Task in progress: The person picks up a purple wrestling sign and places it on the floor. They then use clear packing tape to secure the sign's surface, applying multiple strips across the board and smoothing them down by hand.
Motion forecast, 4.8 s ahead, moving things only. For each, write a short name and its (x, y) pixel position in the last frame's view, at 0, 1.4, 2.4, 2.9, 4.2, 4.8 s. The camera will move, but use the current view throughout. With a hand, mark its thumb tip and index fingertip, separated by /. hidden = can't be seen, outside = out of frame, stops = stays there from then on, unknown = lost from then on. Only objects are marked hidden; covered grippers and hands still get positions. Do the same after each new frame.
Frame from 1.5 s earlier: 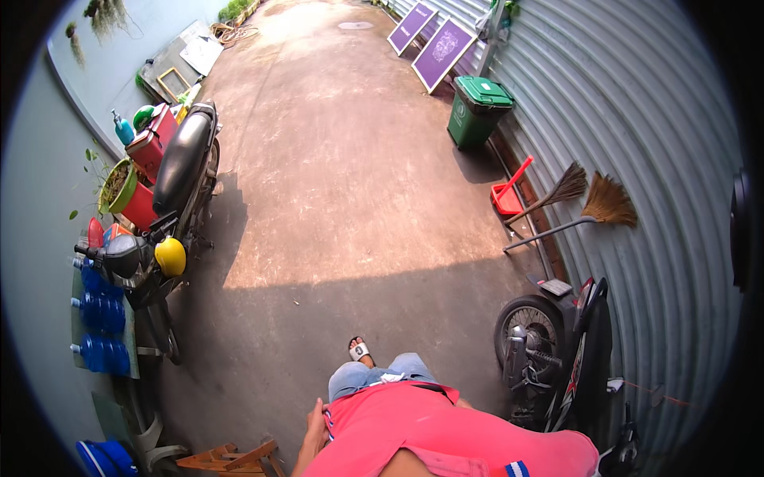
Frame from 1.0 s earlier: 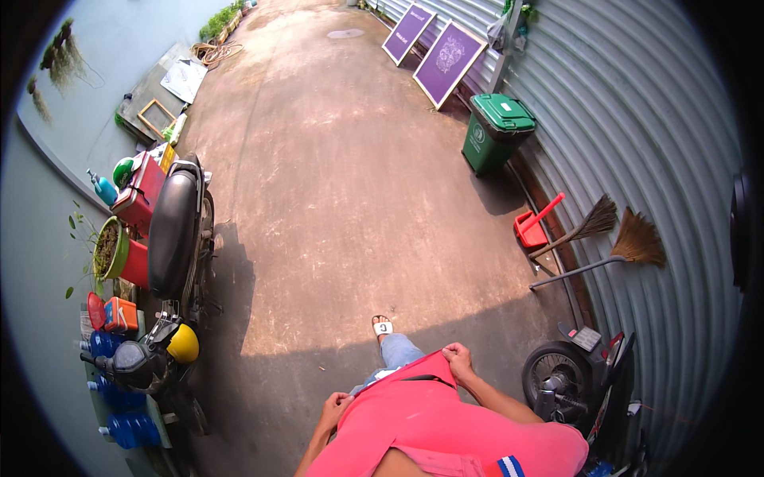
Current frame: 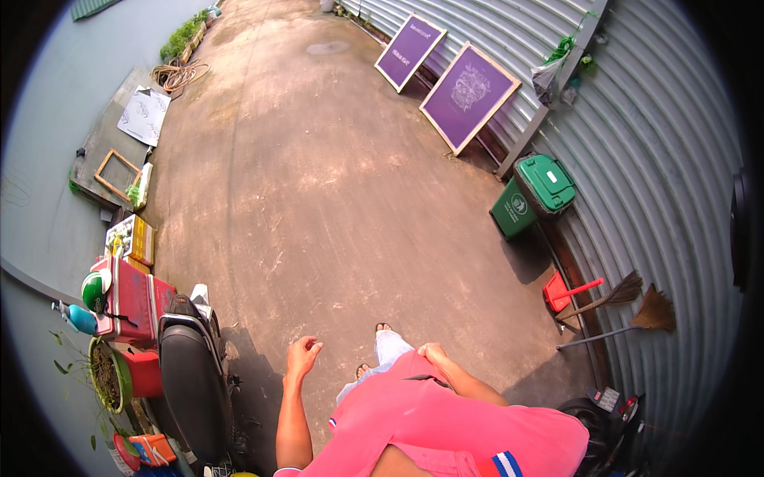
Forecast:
left hand: (323, 345)/(317, 340) (309, 115)/(309, 124) (346, 70)/(345, 76) (354, 74)/(352, 82) (378, 63)/(376, 69) (385, 70)/(386, 75)
right hand: (421, 352)/(418, 352) (397, 186)/(401, 197) (405, 76)/(408, 85) (443, 56)/(443, 54) (442, 46)/(442, 42) (421, 43)/(419, 40)

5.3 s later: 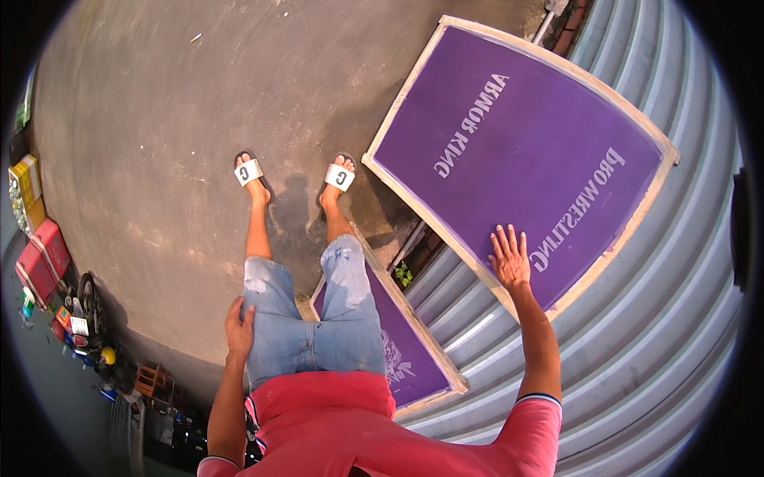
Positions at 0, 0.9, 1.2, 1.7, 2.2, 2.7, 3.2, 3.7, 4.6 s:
purple Pro Wrestling / Armor King sign with wooden frame: (519, 161) (519, 161) (520, 171) (507, 152) (519, 164) (115, 358) (161, 424) (198, 452) (216, 442)
left hand: (249, 309)/(241, 299) (254, 296)/(252, 292) (253, 266)/(254, 260) (243, 309)/(243, 310) (238, 375)/(239, 368) (224, 385)/(230, 379) (239, 388)/(240, 380) (213, 437)/(207, 428) (222, 446)/(219, 444)
right hand: (489, 256)/(492, 233) (490, 267)/(500, 250) (559, 290)/(576, 296) (558, 256)/(568, 270) (548, 316)/(553, 311) (169, 469)/(158, 454) (156, 458)/(157, 455) (192, 465)/(192, 464) (215, 455)/(215, 453)

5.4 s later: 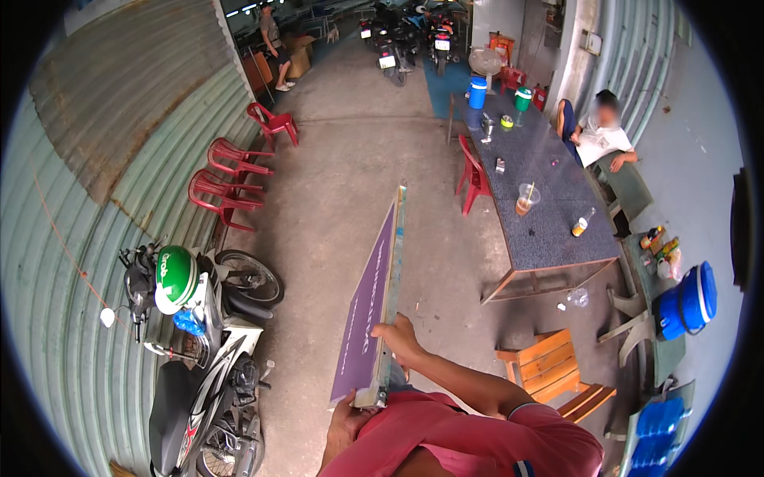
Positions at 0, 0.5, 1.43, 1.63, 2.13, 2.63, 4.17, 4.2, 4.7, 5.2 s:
purple Pro Wrestling / Armor King sign with wooden frame: (372, 304) (391, 122) (372, 58) (361, 55) (349, 66) (341, 73) (360, 118) (359, 119) (360, 106) (361, 122)
roll of clear packing tape: hidden (379, 31) (379, 31) (379, 31) (379, 31) (382, 38) hidden hidden (324, 96) (328, 115)
left hand: (349, 388)/(364, 388) (346, 237)/(360, 238) (356, 93)/(347, 104) (362, 75)/(353, 85) (338, 76)/(334, 79) (349, 72)/(345, 75) (369, 84)/(372, 93) (375, 89)/(381, 95) (400, 113)/(401, 110) (402, 133)/(402, 132)
right hand: (374, 330)/(374, 323) (379, 169)/(383, 173) (366, 87)/(368, 91) (359, 78)/(362, 83) (358, 60)/(355, 65) (386, 42)/(386, 41) (321, 96)/(323, 97) (320, 95)/(323, 96) (318, 101)/(320, 103) (320, 122)/(321, 124)

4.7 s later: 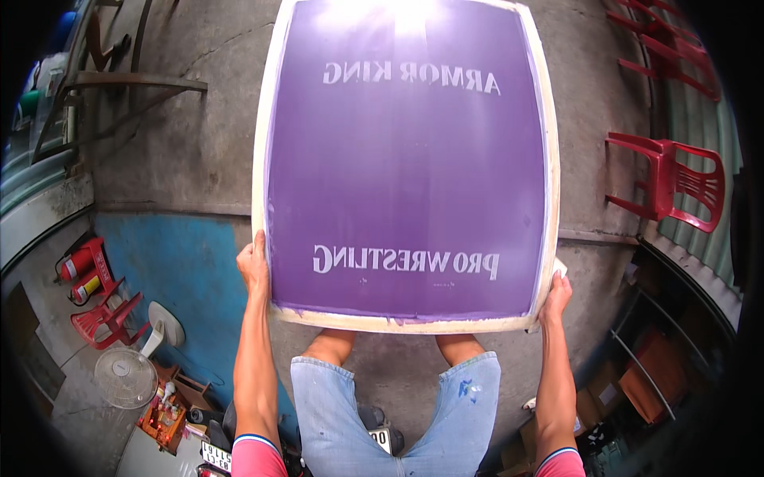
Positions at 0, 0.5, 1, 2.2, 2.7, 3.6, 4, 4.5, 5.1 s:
purple Pro Wrestling / Armor King sign with wooden frame: (406, 161) (389, 115) (381, 129) (391, 131) (394, 131) (390, 138) stops
roll of clear packing tape: (559, 270) (516, 211) (507, 217) (508, 215) (507, 215) (484, 201) (440, 217) (431, 256) (442, 255)
left hand: (259, 230)/(264, 254) (269, 173)/(273, 194) (282, 192)/(279, 201) (388, 99)/(377, 67) (266, 181)/(273, 187) (263, 174)/(264, 169) (304, 202)/(306, 192) (416, 177)/(430, 167) (408, 158)/(430, 146)
right hand: (558, 271)/(550, 269) (528, 215)/(522, 214) (523, 225)/(519, 223) (521, 231)/(518, 229) (519, 230)/(514, 228) (489, 197)/(494, 193) (447, 187)/(451, 184) (430, 188)/(429, 186) (419, 177)/(421, 174)

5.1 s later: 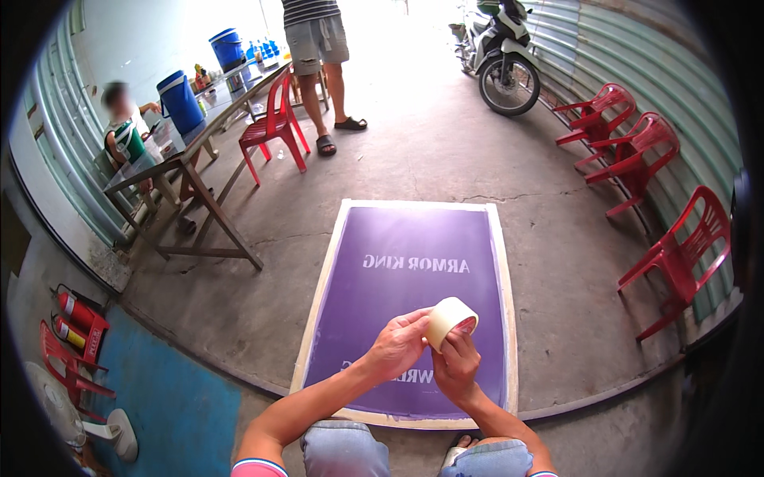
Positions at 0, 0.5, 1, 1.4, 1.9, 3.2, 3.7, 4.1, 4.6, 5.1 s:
roll of clear packing tape: (451, 324) (453, 329) (444, 339) (435, 344) (428, 351) (434, 369) (444, 370) (442, 374) (451, 388) (412, 361)
left hand: (425, 316)/(444, 310) (429, 320)/(446, 314) (429, 327)/(443, 329) (422, 326)/(434, 333) (419, 327)/(427, 340) (422, 354)/(434, 359) (426, 366)/(438, 354) (420, 368)/(423, 362) (430, 388)/(426, 376) (391, 345)/(388, 356)
right hand: (437, 346)/(439, 338) (439, 350)/(438, 341) (432, 361)/(435, 354) (425, 367)/(426, 361) (425, 371)/(427, 361) (444, 370)/(442, 364) (457, 367)/(450, 364) (453, 368)/(448, 366) (461, 365)/(451, 370) (408, 389)/(422, 354)

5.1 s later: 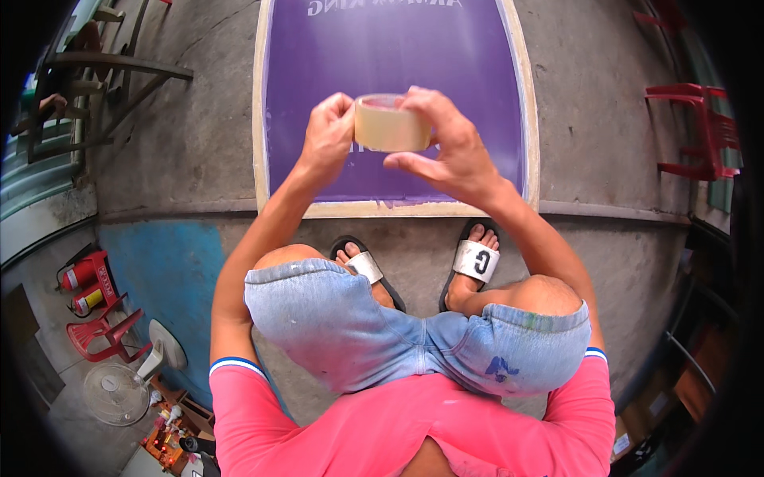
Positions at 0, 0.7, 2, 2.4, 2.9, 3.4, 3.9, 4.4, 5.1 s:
roll of clear packing tape: (392, 123) (388, 191) (327, 179) (300, 184) (286, 138) (394, 187) (563, 186) (567, 201) (568, 199)
left hand: (357, 103)/(356, 121) (344, 175)/(342, 171) (287, 198)/(278, 199) (257, 203)/(248, 206) (241, 160)/(236, 163) (336, 174)/(331, 177) (227, 210)/(225, 211) (249, 196)/(246, 196) (232, 203)/(229, 202)
right hand: (391, 170)/(405, 110) (394, 225)/(400, 195) (470, 50)/(502, 42) (419, 105)/(436, 76) (518, 331)/(498, 335) (414, 223)/(415, 162) (561, 198)/(574, 193) (573, 204)/(585, 204) (562, 192)/(568, 192)

